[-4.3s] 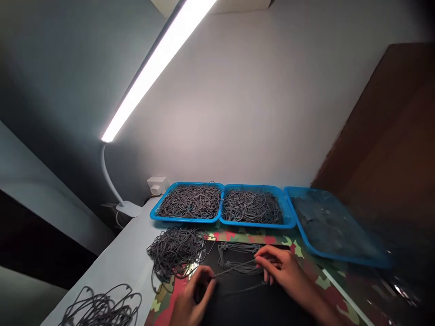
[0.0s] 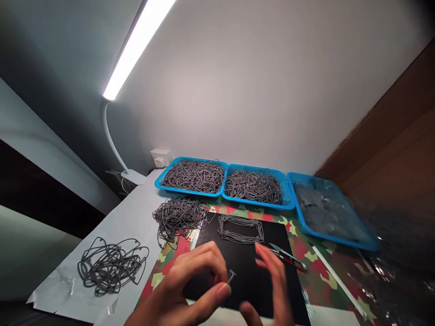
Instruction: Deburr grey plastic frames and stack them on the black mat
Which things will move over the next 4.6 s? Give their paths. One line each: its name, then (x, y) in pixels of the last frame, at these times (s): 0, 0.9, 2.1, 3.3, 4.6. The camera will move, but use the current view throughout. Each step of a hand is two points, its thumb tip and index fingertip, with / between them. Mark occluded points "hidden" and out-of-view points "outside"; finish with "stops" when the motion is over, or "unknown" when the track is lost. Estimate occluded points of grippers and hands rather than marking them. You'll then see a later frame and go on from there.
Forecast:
grey plastic frame: (231, 276) (237, 284) (239, 270) (237, 258) (239, 256)
left hand: (228, 280)/(219, 295) (206, 267)/(206, 269) (217, 252)/(221, 250) (200, 247)/(208, 250) (217, 253)/(224, 241)

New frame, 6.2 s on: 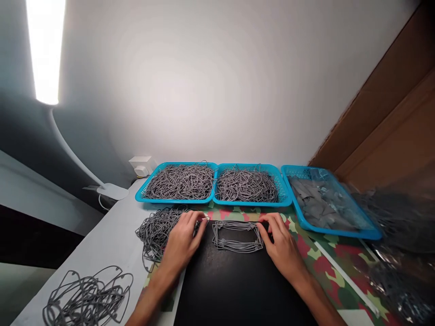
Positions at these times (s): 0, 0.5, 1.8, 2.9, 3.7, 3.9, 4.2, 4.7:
grey plastic frame: hidden hidden (208, 214) (268, 282) (247, 280) (245, 277) (245, 275) (242, 277)
left hand: (205, 220)/(205, 221) (207, 228)/(203, 231) (200, 223)/(202, 215) (167, 208)/(158, 213) (222, 253)/(228, 254) (222, 263)/(221, 268) (226, 272)/(222, 266) (222, 268)/(217, 271)
right hand: (259, 223)/(258, 225) (259, 230)/(255, 232) (216, 212)/(217, 217) (267, 265)/(254, 284) (281, 265)/(269, 295) (258, 257)/(256, 263) (261, 258)/(266, 263) (264, 261)/(268, 266)

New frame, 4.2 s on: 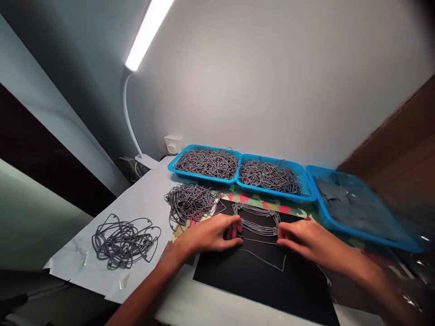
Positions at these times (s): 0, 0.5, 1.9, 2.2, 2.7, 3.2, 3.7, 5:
grey plastic frame: (262, 251) (259, 251) (252, 244) (254, 243) (254, 243) (251, 263) (251, 264) (253, 249)
left hand: (244, 243)/(239, 238) (240, 239)/(234, 241) (234, 243)/(224, 239) (236, 238)/(225, 238) (236, 235)/(226, 235) (230, 260)/(221, 255) (236, 250)/(227, 249) (241, 238)/(233, 241)
right hand: (278, 239)/(284, 246) (282, 241)/(285, 248) (279, 233)/(279, 241) (277, 235)/(278, 241) (279, 241)/(280, 244) (280, 260)/(282, 263) (275, 251)/(282, 259) (280, 232)/(279, 244)

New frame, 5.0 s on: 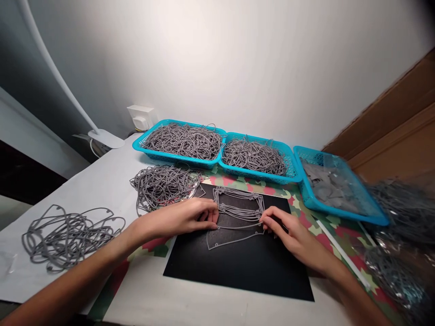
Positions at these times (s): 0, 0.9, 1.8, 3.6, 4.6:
grey plastic frame: (235, 235) (231, 255) (239, 223) (251, 229) (251, 235)
long white deburring knife: (343, 253) (343, 253) (343, 253) hidden (329, 279)
left hand: (221, 226)/(212, 228) (212, 247)/(205, 246) (221, 208)/(217, 215) (248, 229)/(248, 237) (249, 234)/(248, 244)
right hand: (263, 217)/(262, 228) (258, 248)/(260, 249) (265, 215)/(262, 216) unknown

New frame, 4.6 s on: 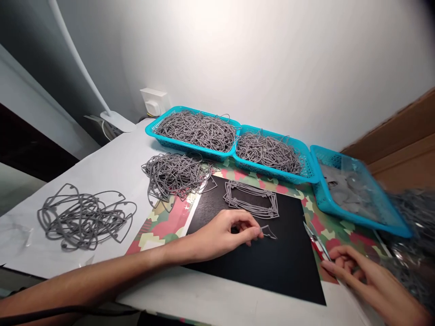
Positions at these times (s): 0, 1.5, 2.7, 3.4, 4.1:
grey plastic frame: (266, 233) (266, 226) (265, 219) stops
long white deburring knife: (343, 285) (316, 243) (302, 271) (296, 271) (298, 271)
left hand: (264, 232)/(262, 242) (265, 228)/(265, 235) (267, 225)/(264, 233) (264, 224)/(261, 234) (265, 227)/(265, 240)
right hand: (325, 261)/(330, 261) (296, 234)/(301, 227) (271, 246)/(267, 229) (268, 243)/(261, 230) (268, 237)/(266, 223)

